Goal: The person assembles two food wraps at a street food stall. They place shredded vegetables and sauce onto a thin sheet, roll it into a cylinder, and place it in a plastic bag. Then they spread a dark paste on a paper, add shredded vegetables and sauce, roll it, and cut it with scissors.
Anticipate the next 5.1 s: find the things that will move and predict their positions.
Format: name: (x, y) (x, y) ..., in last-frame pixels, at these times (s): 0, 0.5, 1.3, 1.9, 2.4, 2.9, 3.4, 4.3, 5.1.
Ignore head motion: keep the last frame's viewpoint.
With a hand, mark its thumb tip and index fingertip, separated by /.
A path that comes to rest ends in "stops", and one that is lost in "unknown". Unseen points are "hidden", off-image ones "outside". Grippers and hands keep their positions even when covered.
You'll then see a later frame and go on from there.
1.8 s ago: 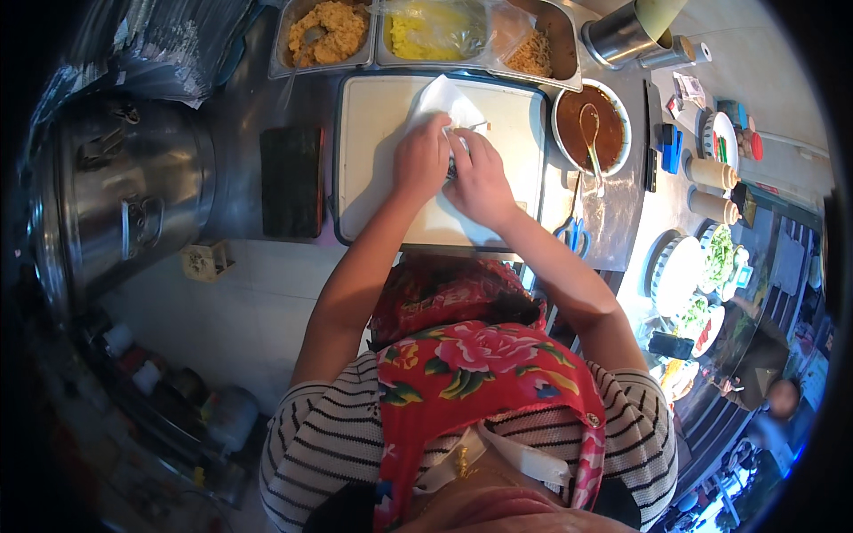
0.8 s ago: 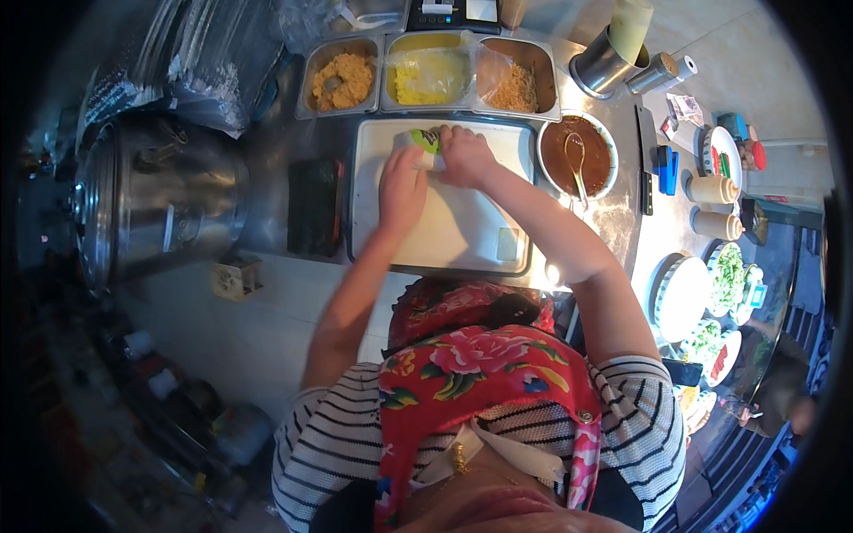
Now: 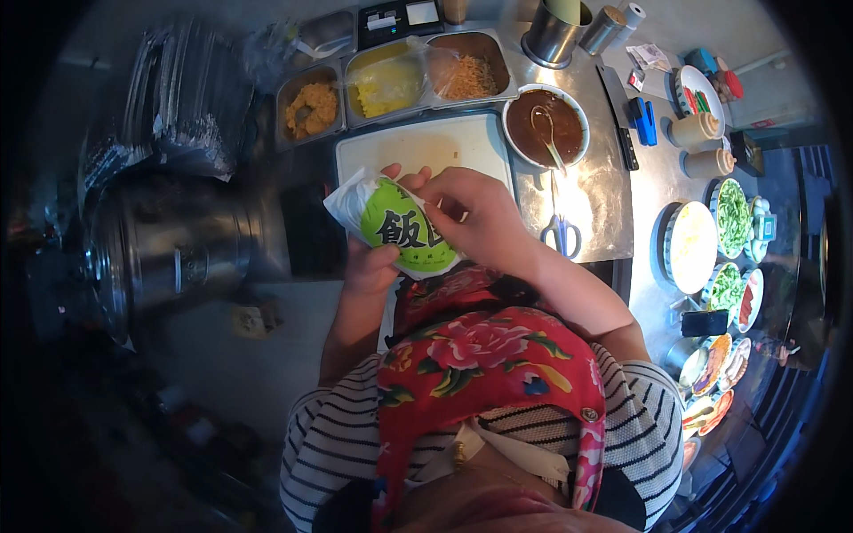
food roll in green and white paper wrapper: (397, 224) (396, 242) (414, 239) (410, 196) (416, 197) (423, 191) (437, 182) (435, 178) (425, 178)
long kitchen knife with black handle: (618, 116) (618, 116) (618, 116) (618, 116) (618, 116) (624, 122) (459, 212) (428, 188) (443, 202)
left hand: (393, 248)/(397, 164) (394, 262)/(395, 173) (412, 247)/(406, 202) (408, 231)/(367, 193) (417, 228)/(397, 179) (438, 214)/(411, 168) (443, 211)/(417, 184) stops
right hand: (425, 213)/(422, 197) (415, 218)/(408, 203) (418, 216)/(417, 215) (423, 218)/(415, 177) (562, 152)/(563, 131) (624, 167)/(626, 164) (495, 255)/(503, 244) (459, 220)/(469, 212) (478, 234)/(477, 224)

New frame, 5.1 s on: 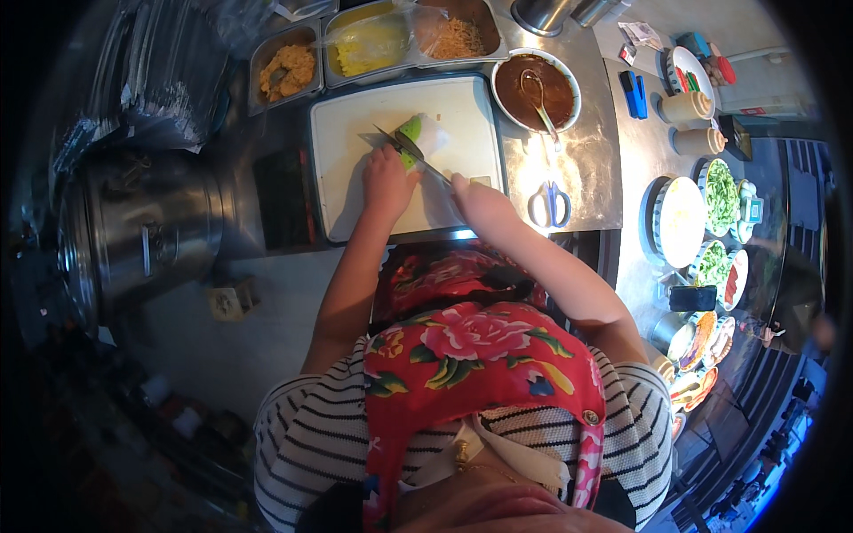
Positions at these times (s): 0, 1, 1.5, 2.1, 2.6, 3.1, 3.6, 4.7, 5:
long kitchen knife with black handle: (426, 165) (600, 131) stops
clear plastic bag: hidden hidden hidden (197, 69) (392, 197) (425, 152) (432, 241) (425, 200) (421, 200)
left hand: (419, 175)/(393, 151) (384, 173)/(359, 135) (378, 198)/(370, 177) (258, 157)/(276, 105) (362, 187)/(373, 161) (405, 169)/(388, 160) (400, 197)/(404, 175) (407, 225)/(400, 185) (392, 171)/(385, 133)
right hand: (463, 200)/(462, 189) (582, 66)/(586, 64) unknown

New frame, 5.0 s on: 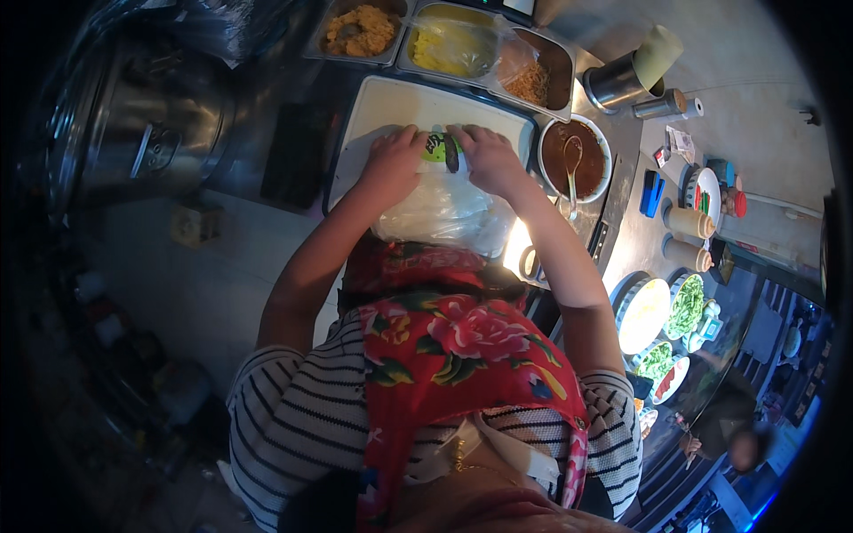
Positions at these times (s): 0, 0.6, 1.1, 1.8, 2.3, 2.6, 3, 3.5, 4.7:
food roll in green and white paper wrapper: (440, 149) (456, 161) (445, 204) (467, 220) (600, 351) (665, 396) (698, 388) (690, 367) (674, 506)
clear plastic bag: (443, 211) (443, 211) (447, 214) (478, 224) (632, 376) (687, 405) (708, 392) (698, 370) (673, 508)
left hand: (416, 172)/(426, 134) (427, 176)/(450, 143) (390, 209)/(389, 181) (453, 213)/(465, 168) (644, 309)/(675, 270) (725, 382)/(732, 376) (736, 398)/(739, 395) (728, 378)/(728, 375) (464, 472)/(453, 476)
right hand: (473, 159)/(454, 126) (489, 176)/(474, 145) (509, 235)/(517, 208) (500, 244)/(508, 210) (547, 330)/(546, 318) (556, 389)/(559, 379) (506, 437)/(510, 431) (481, 408)/(485, 404) (409, 398)/(413, 393)

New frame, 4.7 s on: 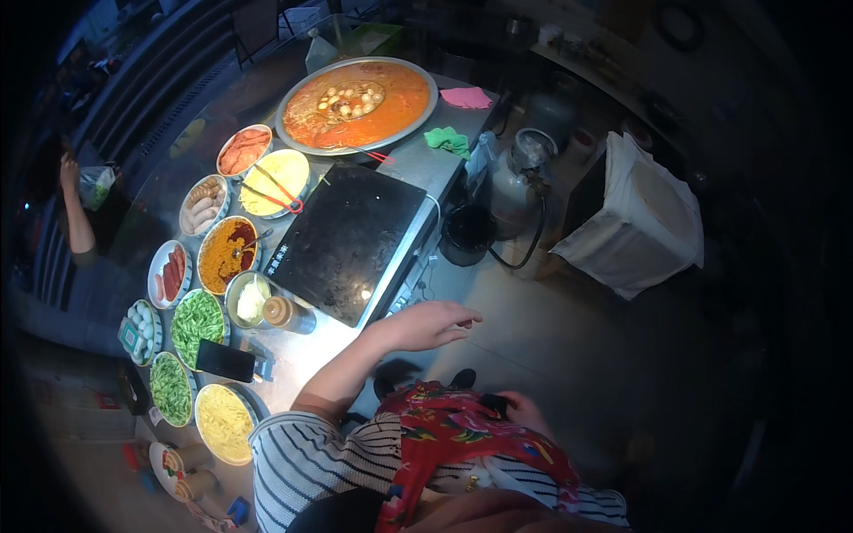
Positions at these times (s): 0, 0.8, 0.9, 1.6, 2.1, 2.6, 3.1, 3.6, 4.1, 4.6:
white cover cloth: (637, 224) (637, 224) (637, 224) (640, 233) (665, 171) (673, 200) (673, 200) hidden hidden hidden
left hand: (465, 336)/(479, 316) (607, 339)/(610, 338) (613, 331)/(616, 330) (576, 259)/(562, 251) (660, 183)/(658, 163) (776, 286)/(778, 286) (809, 284)/(808, 287) (816, 317)/(815, 323) (788, 349)/(787, 350) (795, 369)/(794, 370)
right hand: (500, 402)/(493, 399) (617, 352)/(611, 349) (628, 346)/(621, 344) (649, 294)/(643, 292) (700, 269)/(693, 265) (713, 322)/(710, 320) (678, 412)/(676, 412) (735, 386)/(733, 386) (724, 407)/(720, 411) (741, 420)/(739, 420)

